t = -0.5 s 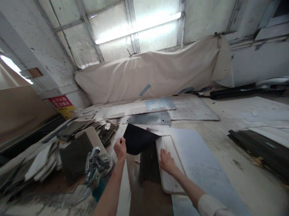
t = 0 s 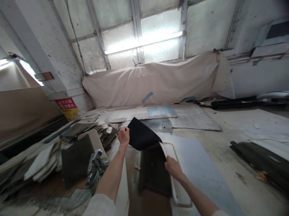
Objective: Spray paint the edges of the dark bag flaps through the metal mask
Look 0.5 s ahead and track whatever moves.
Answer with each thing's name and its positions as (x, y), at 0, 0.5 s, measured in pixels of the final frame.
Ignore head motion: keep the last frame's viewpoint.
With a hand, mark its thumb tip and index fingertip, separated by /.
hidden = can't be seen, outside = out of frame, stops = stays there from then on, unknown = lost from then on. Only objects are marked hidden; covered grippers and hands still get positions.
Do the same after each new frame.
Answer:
black mask sheet with pale overspray: (141, 135) (153, 166)
left hand: (127, 128)/(128, 130) (141, 186)/(146, 186)
right hand: (163, 162)/(165, 160) (173, 162)/(175, 164)

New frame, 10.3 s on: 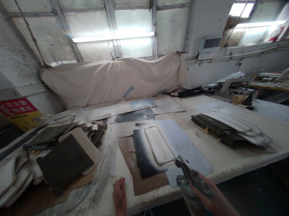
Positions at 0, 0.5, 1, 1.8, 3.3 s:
metal spray gun with green hose: (191, 181) (187, 186) (201, 188) (192, 198) (193, 203)
right hand: (191, 186)/(186, 175) (187, 191)/(181, 182) (199, 192)/(195, 180) (192, 203)/(186, 193) (193, 209)/(185, 198)

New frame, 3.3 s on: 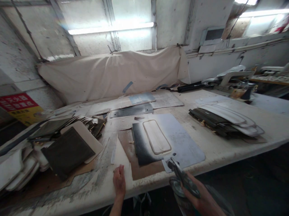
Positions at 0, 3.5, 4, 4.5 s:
metal spray gun with green hose: (182, 181) (152, 122) (152, 124) (157, 131)
right hand: (181, 185)/(175, 177) (149, 118)/(149, 120) (149, 121)/(150, 122) (155, 127)/(155, 128)

